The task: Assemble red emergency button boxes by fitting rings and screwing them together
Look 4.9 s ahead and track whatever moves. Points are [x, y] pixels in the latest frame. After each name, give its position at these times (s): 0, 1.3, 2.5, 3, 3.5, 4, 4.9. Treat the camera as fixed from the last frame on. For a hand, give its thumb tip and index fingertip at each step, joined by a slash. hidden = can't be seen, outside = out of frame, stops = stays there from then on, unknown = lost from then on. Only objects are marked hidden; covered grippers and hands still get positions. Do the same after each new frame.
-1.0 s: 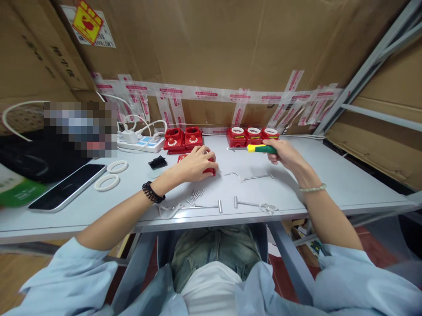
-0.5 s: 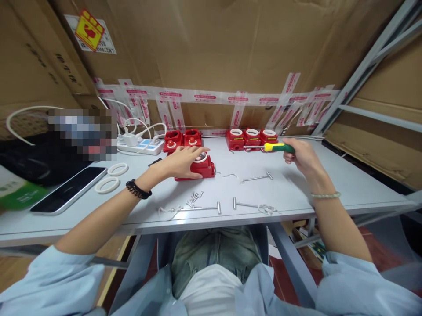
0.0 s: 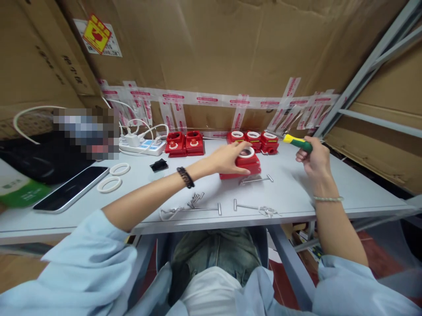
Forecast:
green and yellow screwdriver: [293, 140] [271, 163] [244, 142] [241, 151] [243, 150] [242, 151] [245, 148]
assembled red button box with white ring: [241, 164] [257, 174] [281, 158] stops
red button box lid: [194, 140] [194, 140] [194, 140] [195, 140] [199, 146] [213, 163] [217, 147]
red button box base: [195, 153] [195, 153] [195, 153] [197, 152] [201, 157] [215, 174] [213, 176]
left hand: [248, 173]/[250, 147] [185, 154]/[185, 147] [193, 146]/[191, 137] [196, 150]/[197, 141] [202, 158]/[197, 151] [210, 178]/[205, 170] [215, 171]/[220, 138]
right hand: [304, 139]/[309, 145] [264, 174]/[258, 162] [236, 145]/[242, 148] [235, 153]/[239, 156] [236, 152]/[240, 154] [232, 153]/[238, 156] [225, 163]/[228, 134]

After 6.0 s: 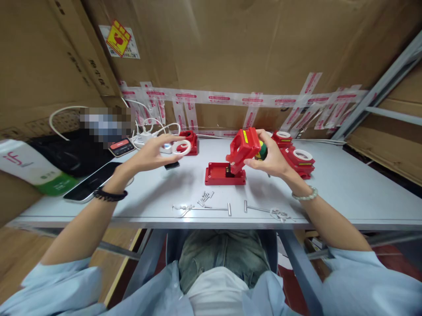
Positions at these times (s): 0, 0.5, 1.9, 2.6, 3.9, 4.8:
green and yellow screwdriver: [262, 151] [261, 154] [260, 154] stops
white plastic ring: [181, 147] [230, 148] stops
left hand: [183, 157]/[184, 141] [232, 161]/[233, 138] [231, 162]/[240, 139] [232, 159]/[235, 135] [233, 151]/[226, 143] [232, 157]/[233, 136]
right hand: [242, 163]/[249, 139] [237, 169]/[250, 138] [237, 171]/[248, 139] stops

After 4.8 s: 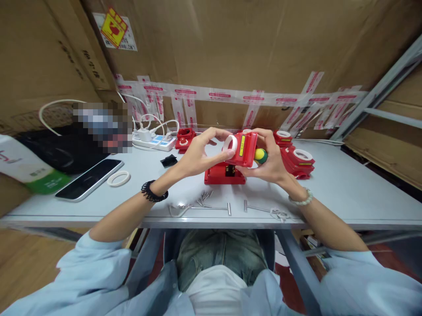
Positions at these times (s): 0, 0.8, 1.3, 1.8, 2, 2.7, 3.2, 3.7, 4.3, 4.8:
green and yellow screwdriver: [260, 155] [262, 154] [262, 154] [262, 156] [263, 156] [262, 157] [265, 155] [269, 151] [275, 146] [266, 148]
red button box lid: [243, 149] [244, 148] [244, 148] [243, 150] [244, 150] [244, 150] [244, 150] [253, 169] [237, 149] [235, 146]
white plastic ring: [230, 147] [232, 146] [231, 146] [230, 148] [232, 148] [231, 149] [232, 149] [241, 162] [238, 140] [247, 142]
left hand: [234, 156]/[235, 134] [233, 162]/[238, 135] [233, 157]/[235, 131] [234, 160]/[238, 132] [233, 166]/[241, 134] [234, 162]/[240, 139] [233, 162]/[238, 138] [240, 172]/[253, 153] [228, 167]/[233, 132] [187, 157]/[186, 138]
right hand: [236, 171]/[249, 135] [237, 169]/[250, 134] [238, 168]/[249, 134] [236, 172]/[250, 134] [236, 173]/[250, 134] [237, 174]/[250, 135] [238, 175]/[250, 135] [259, 165]/[247, 149] [247, 162]/[252, 125] [242, 161]/[246, 139]

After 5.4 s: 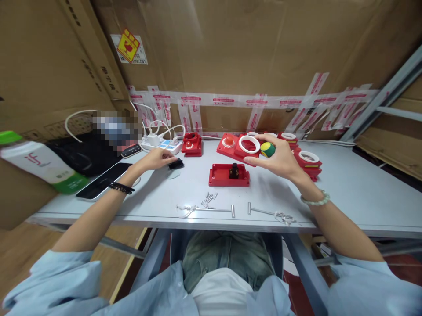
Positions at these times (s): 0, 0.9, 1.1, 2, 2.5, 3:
green and yellow screwdriver: [268, 149] [282, 141] [281, 141] stops
red button box lid: [237, 147] [252, 135] [251, 136] stops
white plastic ring: [249, 144] [265, 131] [264, 132] stops
small black pad: [175, 162] [237, 161] [238, 164] stops
left hand: [180, 158]/[174, 162] [236, 162]/[234, 162] [237, 165]/[236, 164] stops
right hand: [244, 159]/[250, 142] [255, 146]/[266, 129] [255, 147]/[265, 130] stops

